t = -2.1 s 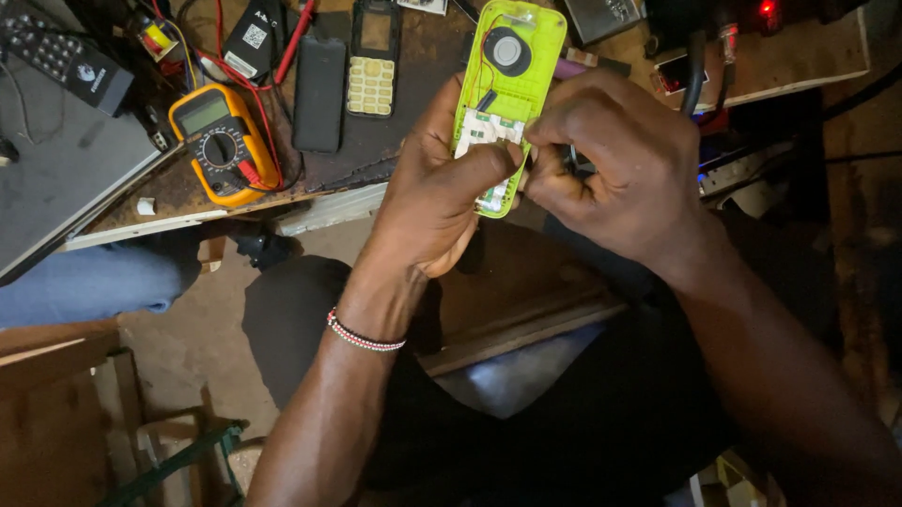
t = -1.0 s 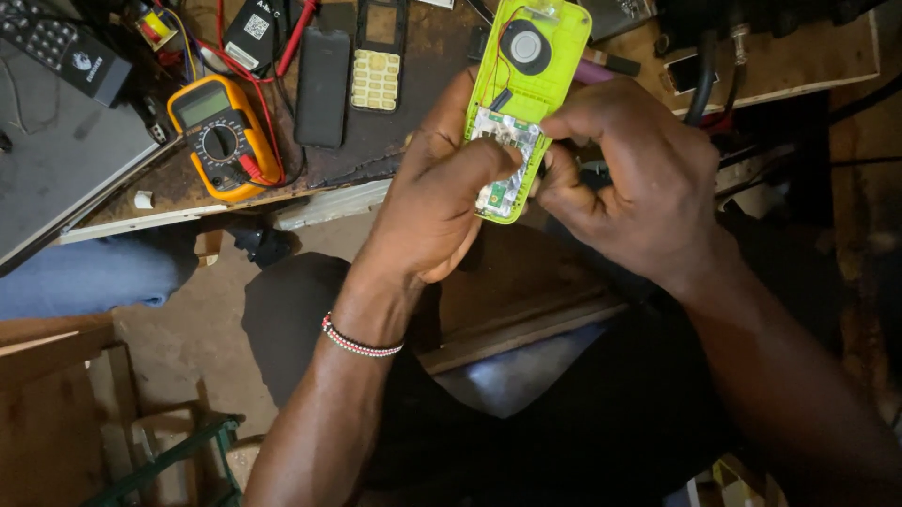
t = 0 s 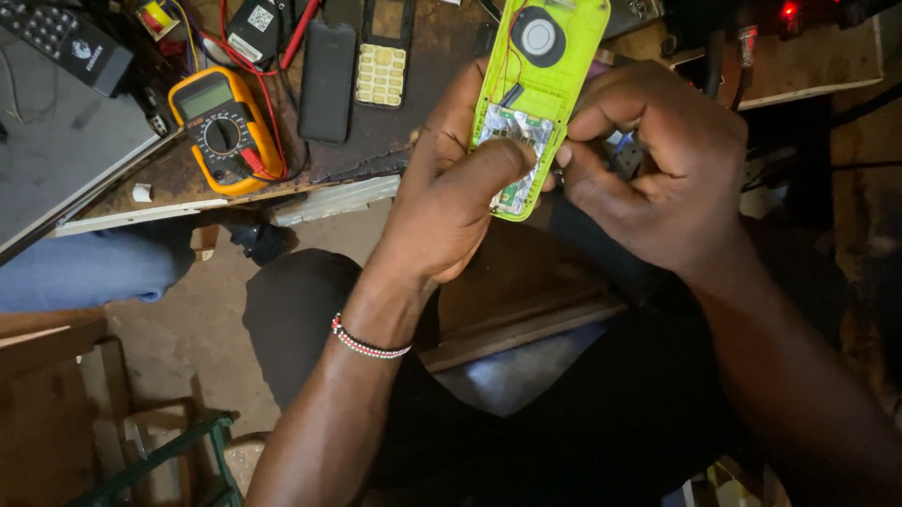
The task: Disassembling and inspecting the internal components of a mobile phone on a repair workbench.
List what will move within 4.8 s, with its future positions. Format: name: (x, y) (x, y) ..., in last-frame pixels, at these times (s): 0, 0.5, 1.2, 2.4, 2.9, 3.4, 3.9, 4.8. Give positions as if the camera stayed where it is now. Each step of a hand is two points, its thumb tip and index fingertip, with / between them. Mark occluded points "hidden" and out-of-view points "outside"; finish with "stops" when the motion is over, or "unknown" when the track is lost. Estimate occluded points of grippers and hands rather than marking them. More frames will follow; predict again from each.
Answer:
left hand: (538, 145)/(541, 84) (550, 138)/(545, 79) (562, 144)/(549, 75) (540, 148)/(550, 87) (544, 144)/(553, 83) (550, 125)/(541, 53) (557, 126)/(550, 64) (515, 93)/(549, 95)
right hand: (553, 139)/(577, 127) (556, 138)/(580, 121) (566, 134)/(591, 116) (557, 143)/(572, 130) (569, 132)/(598, 115) (549, 134)/(575, 114) (581, 96)/(614, 62) (604, 43)/(566, 65)

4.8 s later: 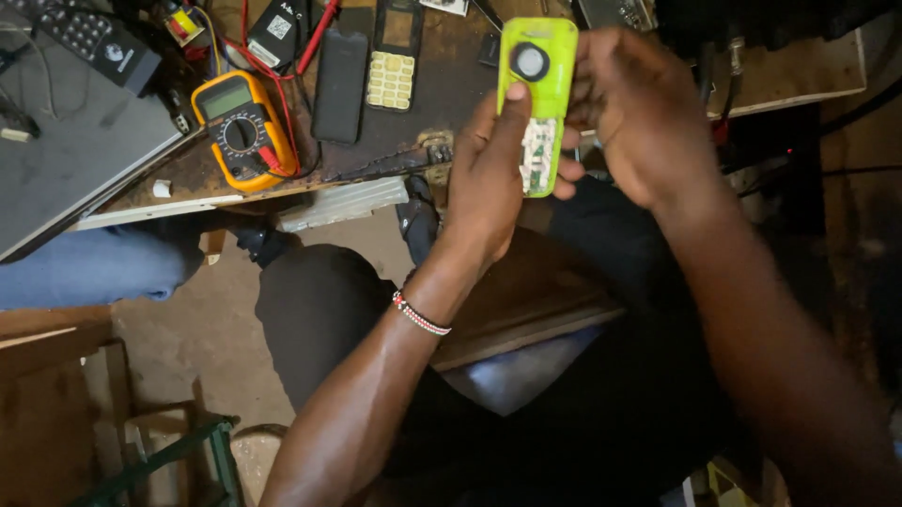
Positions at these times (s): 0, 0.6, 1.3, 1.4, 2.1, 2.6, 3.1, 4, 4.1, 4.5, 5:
lime green phone body with circuit board: (534, 107) (462, 70) (518, 96) (510, 95) (497, 86) (473, 78) (491, 81) (478, 72) (480, 73) (472, 63) (482, 67)
black phone front cover with keypad: (393, 54) (393, 54) (436, 62) (448, 75) (434, 64) outside (585, 16) (512, 34) (521, 19) (482, 48) (495, 53)
left hand: (519, 91)/(551, 94) (374, 62)/(502, 64) (461, 72)/(543, 87) (448, 72)/(533, 83) (437, 75)/(522, 70) (400, 78)/(509, 59) (430, 79)/(535, 56) (446, 77)/(501, 33) (446, 81)/(504, 31) (450, 81)/(494, 33) (450, 80)/(488, 31)
right hand: (601, 45)/(566, 67) (509, 92)/(504, 117) (533, 129)/(521, 137) (528, 134)/(516, 143) (530, 30)/(498, 55) (597, 19)/outside (610, 41)/(616, 19) (533, 97)/(533, 21) (544, 90)/(547, 8) (489, 128)/(494, 34) (496, 128)/(506, 37)

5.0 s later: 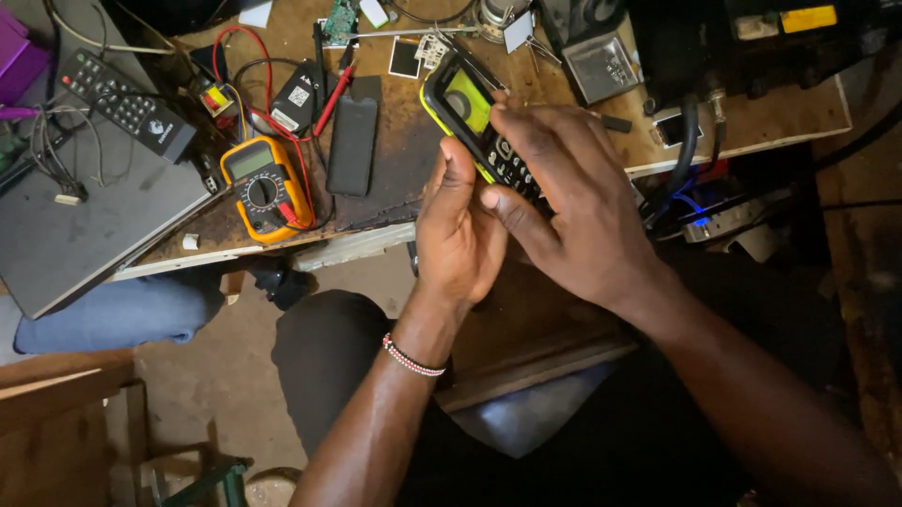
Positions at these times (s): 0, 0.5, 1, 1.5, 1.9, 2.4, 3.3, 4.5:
lime green phone body with circuit board: (479, 132) (478, 128) (475, 138) (521, 154) (558, 171) (547, 167) (556, 179) (556, 193)
black phone front cover with keypad: (488, 127) (488, 124) (478, 135) (524, 154) (560, 176) (556, 170) (564, 182) (568, 196)
left hand: (450, 146)/(483, 102) (454, 150)/(490, 102) (429, 149)/(505, 100) (548, 184)/(562, 155) (574, 198)/(592, 170) (550, 191)/(577, 165) (576, 191)/(582, 170) (590, 219)/(582, 197)
right hand: (491, 189)/(497, 112) (483, 196)/(502, 119) (497, 181)/(501, 135) (580, 122)/(589, 83) (591, 109)/(554, 112) (591, 118)/(549, 113) (584, 105)/(551, 110) (569, 125)/(542, 148)

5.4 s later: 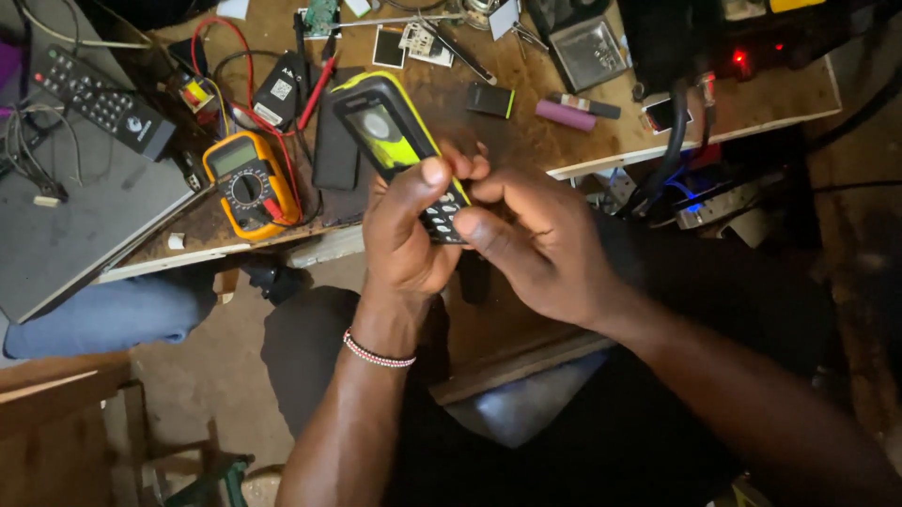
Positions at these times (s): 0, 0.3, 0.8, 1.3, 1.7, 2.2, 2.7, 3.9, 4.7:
lime green phone body with circuit board: (410, 155) (432, 146) (422, 169) (424, 152) (431, 184) (439, 186) (430, 175) (397, 190) (416, 156)
black phone front cover with keypad: (404, 162) (425, 155) (415, 179) (418, 159) (424, 191) (433, 194) (421, 186) (390, 196) (411, 167)
left hand: (442, 172)/(460, 174) (394, 140)/(417, 138) (378, 122)/(377, 117) (407, 123)/(399, 105) (440, 147)/(416, 135) (444, 149)/(437, 144) (409, 140)/(406, 138) (308, 115)/(377, 137) (332, 124)/(368, 120)
right hand: (470, 221)/(472, 217) (474, 221)/(507, 230) (459, 235)/(477, 223) (467, 190)/(471, 202) (464, 215)/(473, 226) (469, 231)/(464, 249) (444, 227)/(433, 221) (425, 275)/(420, 199) (445, 223)/(451, 188)

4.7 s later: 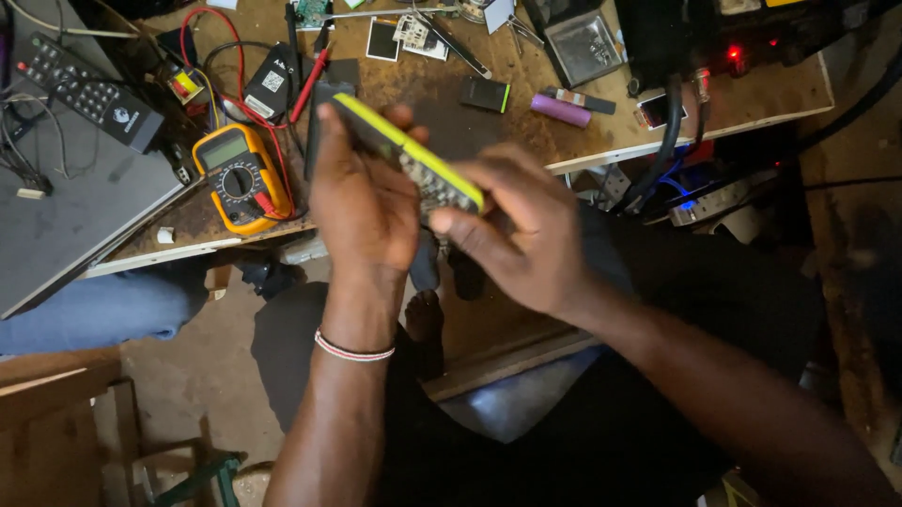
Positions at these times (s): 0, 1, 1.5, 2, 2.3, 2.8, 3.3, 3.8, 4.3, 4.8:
lime green phone body with circuit board: (409, 148) (503, 148) (456, 144) (440, 145) (444, 167) (420, 162) (392, 162) (449, 127) (485, 132) (528, 119)
black phone front cover with keypad: (403, 159) (497, 158) (449, 152) (432, 150) (435, 172) (415, 170) (386, 169) (444, 122) (485, 113) (528, 101)
left hand: (323, 115)/(360, 111) (461, 147)/(506, 110) (412, 119)/(452, 129) (377, 112)/(422, 111) (371, 116)/(421, 119) (343, 114)/(383, 116) (314, 117)/(358, 120) (352, 103)/(378, 110) (400, 102)/(414, 74) (488, 136)/(489, 98)
right hand: (437, 215)/(443, 180) (499, 180)/(486, 116) (475, 179)/(471, 155) (457, 182)/(458, 144) (453, 195)/(459, 175) (431, 229)/(433, 148) (430, 223)/(429, 177) (528, 113)/(483, 142) (546, 92)/(508, 83) (609, 50)/(545, 74)

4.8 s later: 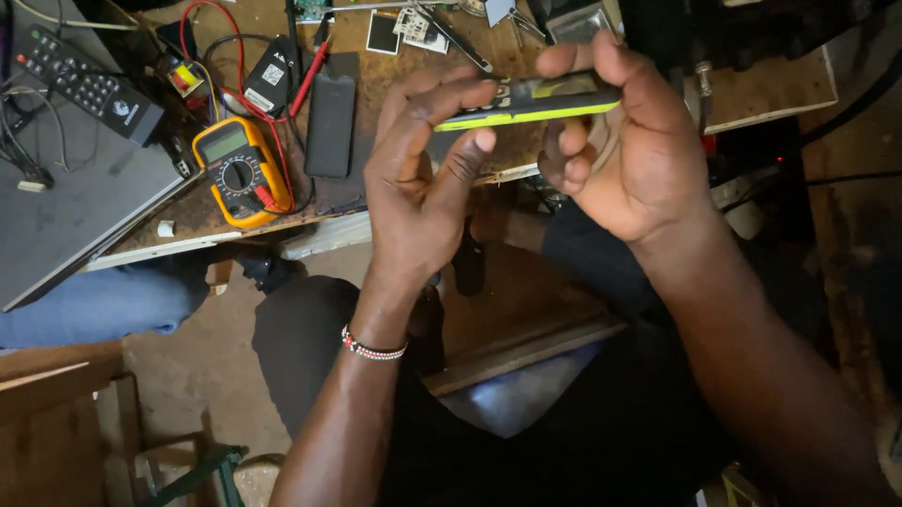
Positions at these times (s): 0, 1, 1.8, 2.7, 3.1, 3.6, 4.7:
lime green phone body with circuit board: (527, 113) (503, 123) (500, 131) (502, 139) (496, 145) (504, 145) (543, 93)
black phone front cover with keypad: (527, 94) (503, 109) (492, 115) (499, 129) hidden hidden hidden
left hand: (487, 130)/(488, 92) (476, 136)/(471, 102) (481, 138)/(475, 106) (502, 155)/(500, 111) (489, 144)/(484, 103) (450, 119)/(481, 138) (476, 123)/(500, 122)
right hand: (608, 43)/(544, 68) (522, 113)/(519, 92) (504, 129)/(503, 98) (498, 142)/(506, 110) (491, 145)/(493, 106) (508, 123)/(491, 125) (565, 56)/(574, 30)

